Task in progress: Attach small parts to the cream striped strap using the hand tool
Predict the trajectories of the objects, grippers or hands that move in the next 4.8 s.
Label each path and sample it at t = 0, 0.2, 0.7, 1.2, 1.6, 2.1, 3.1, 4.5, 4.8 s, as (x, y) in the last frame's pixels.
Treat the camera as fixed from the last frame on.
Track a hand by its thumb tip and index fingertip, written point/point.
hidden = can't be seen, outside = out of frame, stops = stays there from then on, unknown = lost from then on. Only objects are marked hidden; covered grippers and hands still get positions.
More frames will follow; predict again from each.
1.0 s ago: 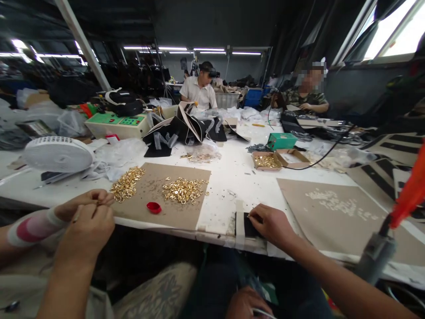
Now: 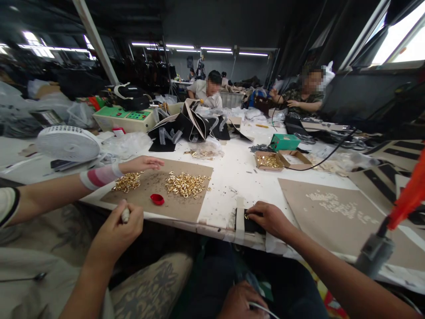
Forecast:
cream panel with black stripes: (264, 310) (265, 307) (268, 307) outside (289, 313) outside (303, 312) outside outside
gray electric screwdriver: (374, 255) (374, 255) (374, 255) (374, 255) (374, 255) (374, 255) (374, 255) (417, 266) (375, 265)
left hand: (129, 203)/(128, 213) (142, 207)/(141, 215) (148, 208)/(153, 218) (236, 251)/(237, 250) (266, 252)/(261, 246) (280, 255)/(269, 244) (290, 260)/(278, 244) (301, 269)/(297, 261) (303, 274)/(303, 272)
right hand: (251, 215)/(247, 216) (250, 217)/(246, 217) (252, 219)/(247, 219) (262, 217)/(255, 210) (305, 255)/(300, 235) (293, 268)/(283, 262) (371, 274)/(362, 263) (344, 245)/(332, 238) (321, 247)/(324, 256)

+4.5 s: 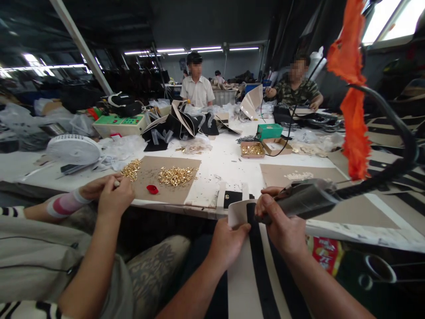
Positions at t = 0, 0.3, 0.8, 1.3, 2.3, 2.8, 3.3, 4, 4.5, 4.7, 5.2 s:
cream panel with black stripes: (258, 269) (260, 272) (258, 264) (256, 262) (231, 230) (227, 220) (226, 215) (228, 216) (230, 216) (229, 210) (234, 208)
gray electric screwdriver: (302, 200) (284, 207) (349, 199) (331, 218) (317, 214) stops
left hand: (251, 224)/(252, 221) (252, 228)/(255, 228) (246, 226)/(247, 224) (247, 232)/(248, 226) (223, 197)/(226, 195) (222, 200)/(224, 199) (222, 193)/(224, 197) (222, 194)/(223, 196) (219, 195)/(215, 187) (218, 193)/(221, 181) (223, 195)/(225, 191)
right hand: (264, 195)/(263, 194) (253, 201)/(259, 209) (309, 191)/(307, 192) (318, 224)/(328, 220) (230, 193)/(230, 195) (230, 203)/(229, 205) (229, 192)/(231, 197) (230, 193)/(230, 195) (230, 195)/(229, 195) (229, 194)/(228, 194) (231, 191)/(234, 185)

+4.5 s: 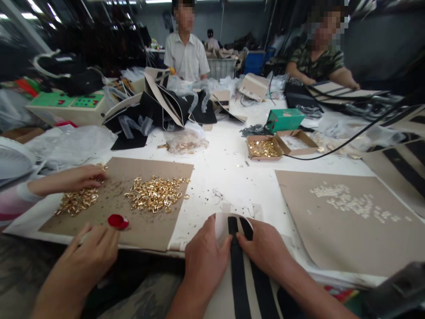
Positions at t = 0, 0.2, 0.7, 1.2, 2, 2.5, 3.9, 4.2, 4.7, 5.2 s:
cream panel with black stripes: (244, 279) (242, 269) (249, 259) (247, 260) (247, 279) (246, 291) (249, 308) (239, 302) (249, 301) (248, 294)
small pale washer plate: hidden hidden hidden hidden hidden (299, 194) (236, 232) (227, 232) hidden hidden
left hand: (225, 234)/(216, 216) (223, 237)/(228, 214) (232, 239)/(233, 226) (234, 241)/(233, 228) (237, 249)/(235, 235) (238, 252)/(235, 237) stops
right hand: (241, 232)/(239, 230) (240, 232)/(237, 228) (243, 232)/(247, 216) (323, 197)/(317, 189) (306, 192)/(306, 196) (302, 193)/(305, 198) (238, 237)/(238, 240) (238, 237)/(237, 238) (265, 256)/(257, 243) unknown

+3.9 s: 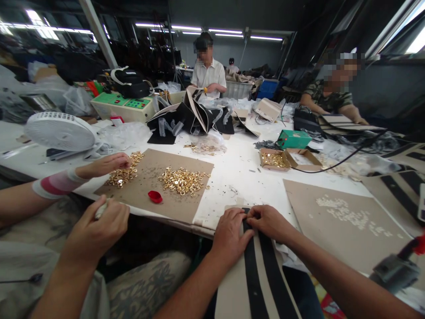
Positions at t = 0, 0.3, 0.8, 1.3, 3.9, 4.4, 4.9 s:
cream panel with black stripes: (256, 270) (247, 266) (255, 267) (254, 263) (256, 273) (256, 271) (257, 269)
right hand: (249, 220)/(248, 223) (249, 220)/(248, 221) (273, 226)/(266, 221) unknown

